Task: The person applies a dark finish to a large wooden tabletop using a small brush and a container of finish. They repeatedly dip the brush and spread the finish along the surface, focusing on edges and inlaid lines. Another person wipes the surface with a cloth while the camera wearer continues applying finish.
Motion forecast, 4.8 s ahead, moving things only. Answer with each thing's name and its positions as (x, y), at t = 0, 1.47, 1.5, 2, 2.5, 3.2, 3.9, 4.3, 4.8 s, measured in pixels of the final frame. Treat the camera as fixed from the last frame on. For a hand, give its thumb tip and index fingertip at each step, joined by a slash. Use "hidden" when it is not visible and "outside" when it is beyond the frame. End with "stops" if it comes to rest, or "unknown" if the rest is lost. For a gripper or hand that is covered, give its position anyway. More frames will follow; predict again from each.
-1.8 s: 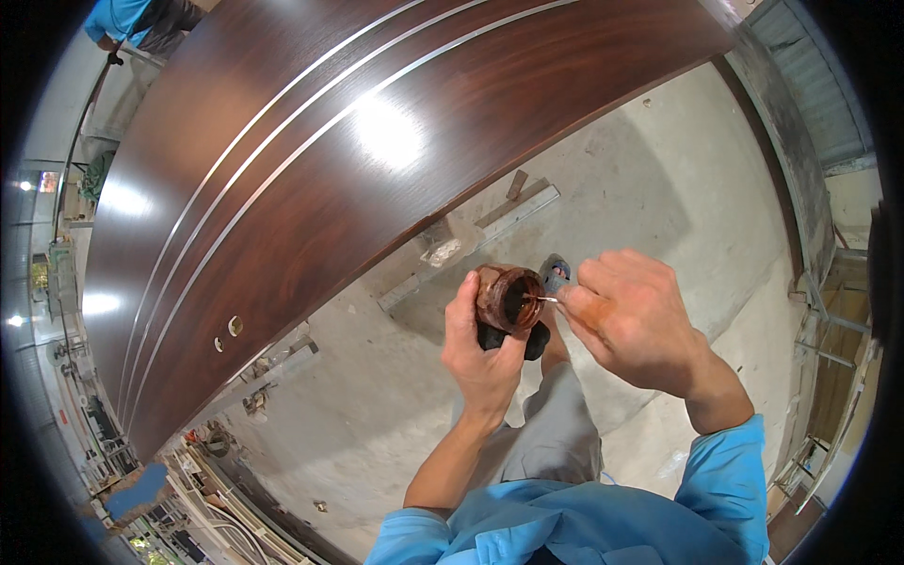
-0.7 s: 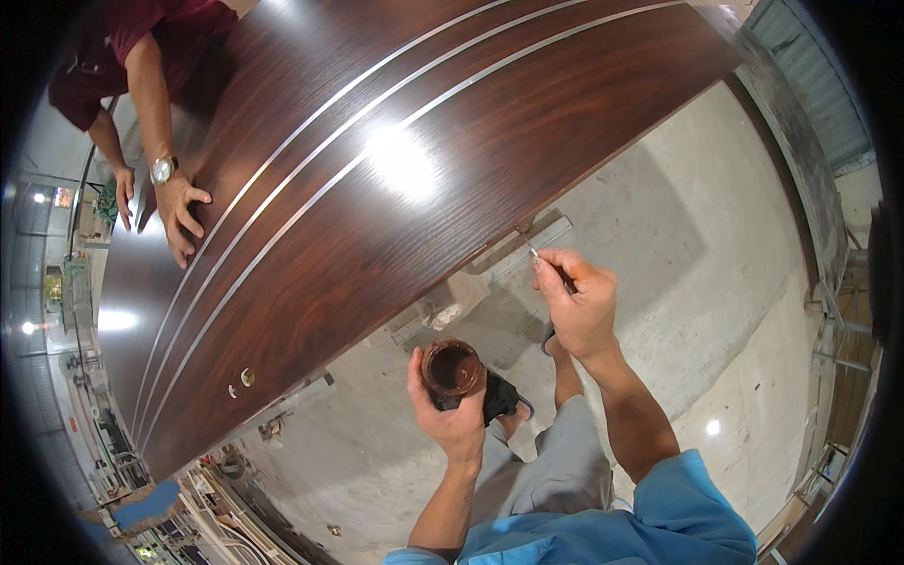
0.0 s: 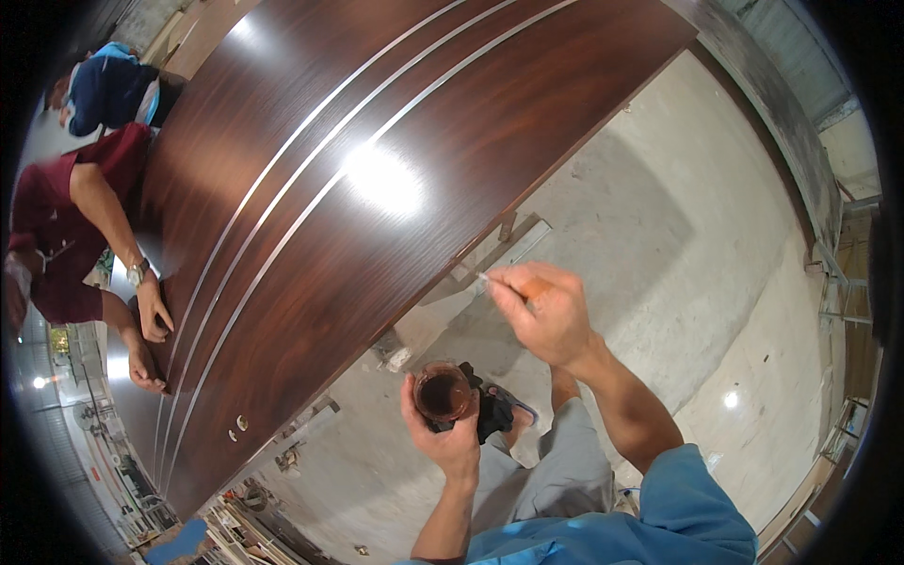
small jar of brown finish: (442, 393) (519, 331) (521, 329) (553, 298) (593, 258) (619, 215) (665, 173) (675, 165) (672, 163)
small thin brush: (487, 280) (636, 145) (638, 149) (644, 134) (689, 97) (689, 86) (708, 66) stops
black cloth: (489, 411) (560, 334) (562, 330) (588, 301) (623, 261) (651, 238) (694, 199) (700, 186) (699, 185)
left hand: (476, 393)/(405, 376) (554, 337)/(480, 306) (556, 335)/(482, 303) (588, 309)/(512, 273) (623, 276)/(557, 228) (649, 237)/(592, 186) (690, 197)/(637, 146) (697, 186)/(647, 138) (696, 185)/(644, 137)
right hand: (501, 279)/(502, 270) (627, 151)/(624, 154) (627, 152)/(624, 154) (655, 134)/(653, 135) (689, 108)/(688, 109) (695, 87)/(693, 88) (709, 69)/(708, 68) (705, 73)/(708, 74) (703, 74)/(711, 76)

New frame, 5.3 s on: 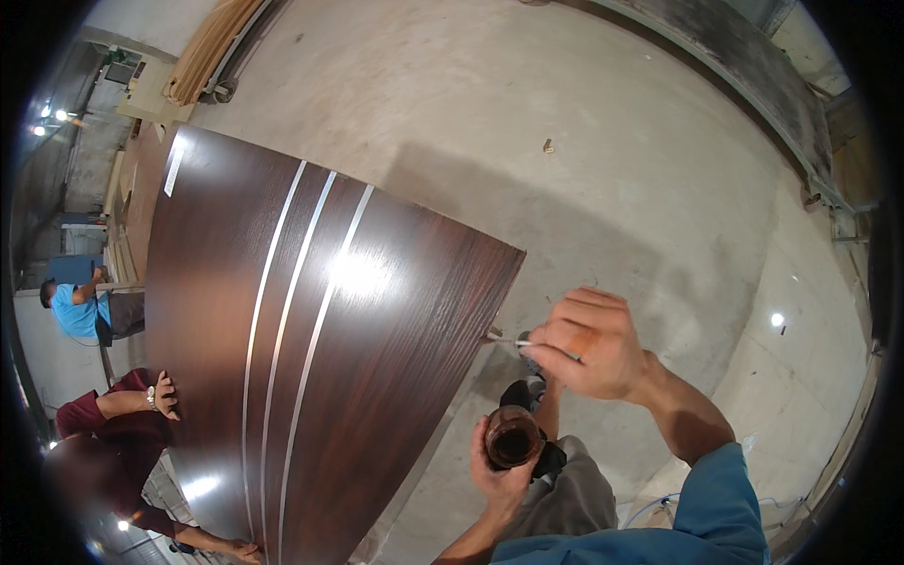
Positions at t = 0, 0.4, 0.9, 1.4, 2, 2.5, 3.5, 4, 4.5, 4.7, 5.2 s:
small jar of brown finish: (511, 438) (495, 457) (469, 486) (442, 534) outside outside outside outside outside stops
small thin brush: (521, 342) (528, 350) (460, 450) (412, 508) (387, 532) (367, 558) (360, 560) (355, 560) outside outside outside
black cloth: (545, 452) (525, 461) (499, 480) (472, 535) (438, 562) outside outside outside outside outside outside
left hand: (546, 447)/(476, 419) (530, 464)/(462, 443) (501, 487)/(439, 474) (466, 532)/(420, 528) outside/(402, 564) outside outside outside outside outside outside
right hand: (535, 339)/(546, 337) (526, 353)/(537, 349) (470, 447)/(474, 439) (419, 508)/(424, 504) (387, 539)/(391, 538) (369, 559)/(372, 559) (362, 560)/(366, 561) (355, 564)/(358, 564) outside outside outside

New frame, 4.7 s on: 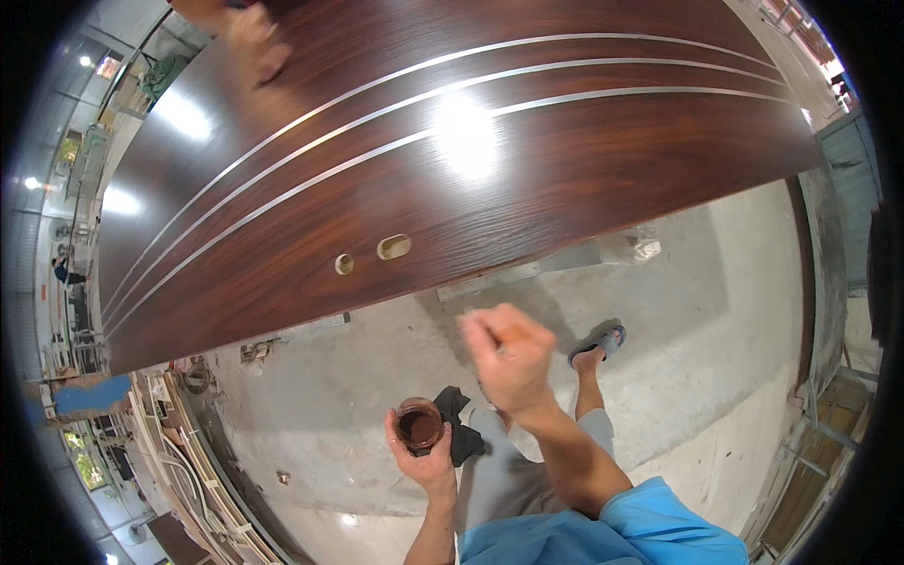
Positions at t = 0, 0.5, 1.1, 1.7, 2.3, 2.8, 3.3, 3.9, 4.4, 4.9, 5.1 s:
small jar of brown finish: (418, 424) (397, 433) (396, 433) (394, 430) (788, 168) (721, 356) (348, 533) (242, 559) (279, 502) (239, 481) (233, 483)
small thin brush: (469, 315) (465, 304) (460, 403) (601, 220) (747, 189) (795, 180) (669, 326) (306, 487) (298, 477) (265, 470) (208, 367)
black cloth: (458, 427) (436, 436) (461, 442) (579, 200) (821, 170) (793, 166) (407, 286) (295, 461) (303, 497) (275, 485) (261, 475)
left hand: (448, 426)/(389, 410) (424, 434)/(368, 420) (432, 435)/(374, 414) (454, 435)/(364, 405) (811, 196)/(749, 131) (745, 342)/(669, 358) (386, 536)/(313, 526) (262, 557)/(226, 552) (297, 505)/(268, 495) (247, 481)/(231, 468) (243, 483)/(225, 466)
right hand: (470, 318)/(475, 322) (476, 312)/(477, 314) (466, 409)/(461, 424) (606, 229)/(617, 240) (838, 169)/(837, 178) (794, 191)/(797, 201) (364, 358)/(375, 353) (312, 499)/(325, 491) (305, 488)/(320, 506) (264, 471)/(283, 488) (216, 395)/(245, 398)

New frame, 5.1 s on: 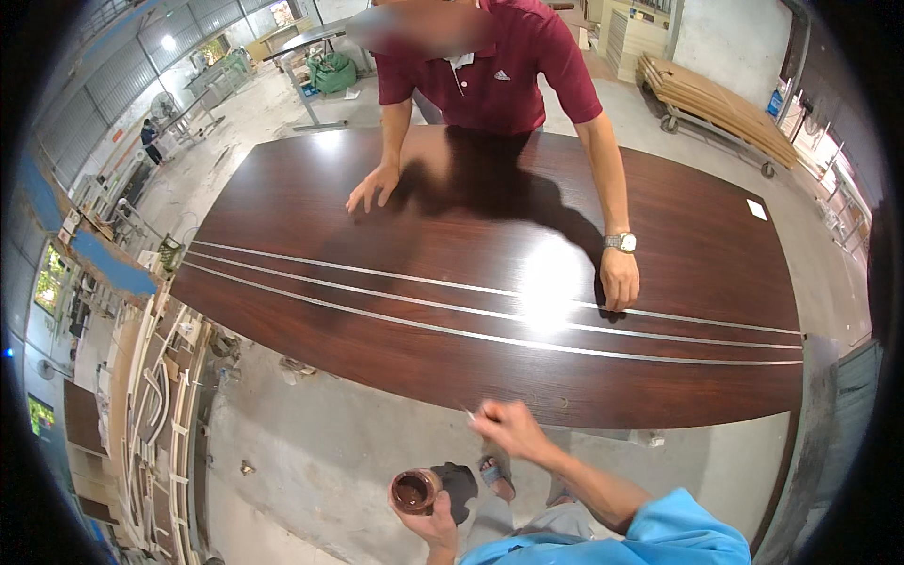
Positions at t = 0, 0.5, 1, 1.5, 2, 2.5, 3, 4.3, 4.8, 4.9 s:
small jar of brown finish: (415, 492) (431, 540) (694, 554) (797, 469) (825, 411) (828, 400) (828, 408) (830, 319) (834, 337) (835, 334)
small thin brush: (470, 415) (519, 493) (742, 511) (822, 454) (848, 394) (836, 317) (841, 303) (844, 302) (844, 323) (845, 321)
black cloth: (455, 490) (459, 521) (706, 555) (790, 493) (821, 429) (833, 401) (834, 396) (835, 318) (838, 344) (838, 342)
left hand: (446, 493)/(398, 477) (465, 534)/(412, 524) (709, 550)/(685, 546) (799, 473)/(798, 457) (826, 416)/(823, 401) (832, 392)/(823, 402) (831, 397)/(824, 416) (830, 316)/(829, 322) (834, 335)/(834, 341) (834, 333)/(835, 338)
right hand: (481, 435)/(491, 441) (522, 501)/(524, 499) (740, 519)/(735, 517) (823, 456)/(822, 456) (850, 394)/(850, 394) (838, 321)/(833, 328) (842, 309)/(840, 315) (845, 298)/(844, 297) (846, 320)/(845, 319) (846, 318)/(846, 317)

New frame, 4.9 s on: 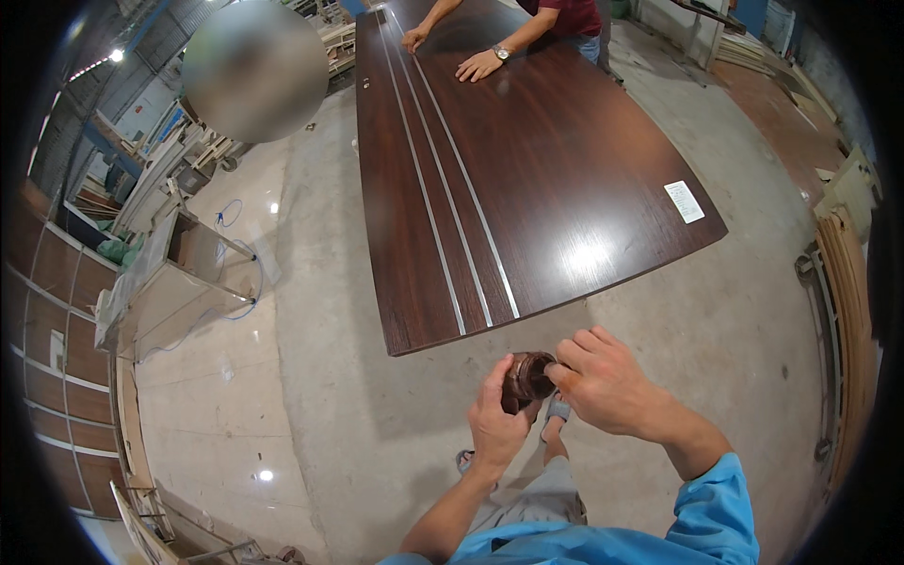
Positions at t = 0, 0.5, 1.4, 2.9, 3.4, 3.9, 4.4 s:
small jar of brown finish: (528, 380) (548, 368) (411, 410) (381, 433) (389, 421) (415, 413) (431, 408)
small thin brush: (549, 373) (572, 361) (476, 382) (400, 373) (451, 358) (503, 343) (482, 352)
black cloth: (514, 410) (534, 394) (442, 434) (411, 453) (417, 445) (446, 439) (465, 435)
left hand: (540, 395)/(506, 355) (555, 383)/(523, 345) (431, 413)/(395, 397) (397, 436)/(369, 425) (405, 427)/(380, 413) (433, 419)/(405, 403) (450, 414)/(419, 399)
right hand: (563, 387)/(565, 380) (591, 368)/(592, 362) (479, 391)/(480, 388) (401, 381)/(402, 378) (458, 362)/(460, 356) (507, 348)/(508, 345) (485, 361)/(487, 357)

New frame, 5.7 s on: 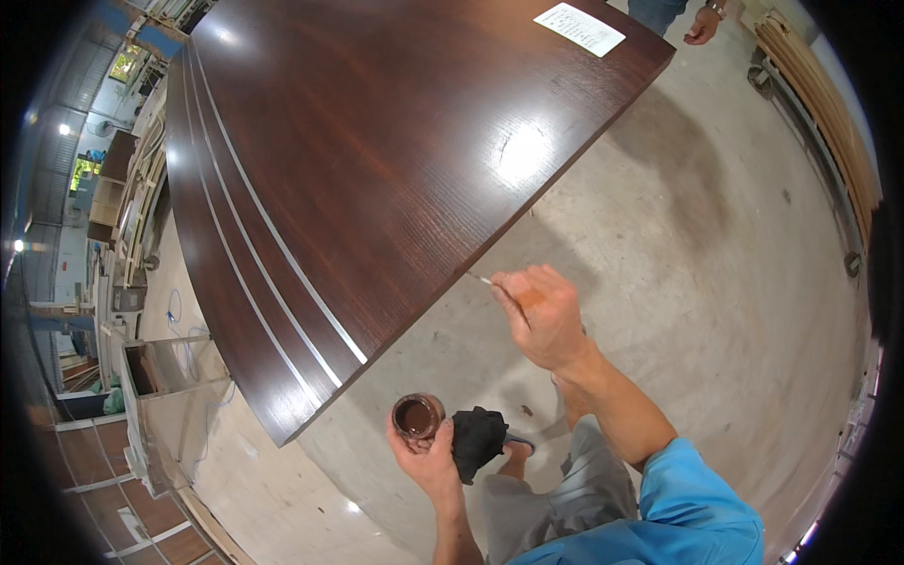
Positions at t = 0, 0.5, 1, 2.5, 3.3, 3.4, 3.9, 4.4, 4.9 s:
small jar of brown finish: (418, 420) (431, 409) (469, 368) (542, 260) (566, 249) (569, 246) (585, 232) (570, 297) (584, 250)
small thin brush: (489, 282) (569, 200) (600, 183) (688, 86) (676, 107) (679, 95) (653, 127) (637, 216) hidden
black cloth: (477, 439) (496, 429) (533, 393) (603, 295) (620, 284) (623, 280) (645, 264) (622, 318) (682, 91)
left hand: (448, 422)/(401, 407) (465, 413)/(412, 396) (508, 376)/(448, 354) (579, 276)/(520, 244) (602, 267)/(540, 231) (604, 266)/(542, 228) (626, 250)/(549, 208) (610, 309)/(526, 273) (631, 271)/(526, 209)
right hand: (504, 289)/(498, 283) (578, 213)/(576, 204) (603, 192)/(607, 188) (689, 90)/(689, 89) (681, 109)/(679, 107) (684, 106)/(681, 106) (658, 140)/(652, 134) (645, 220)/(629, 220) (710, 84)/(703, 85)

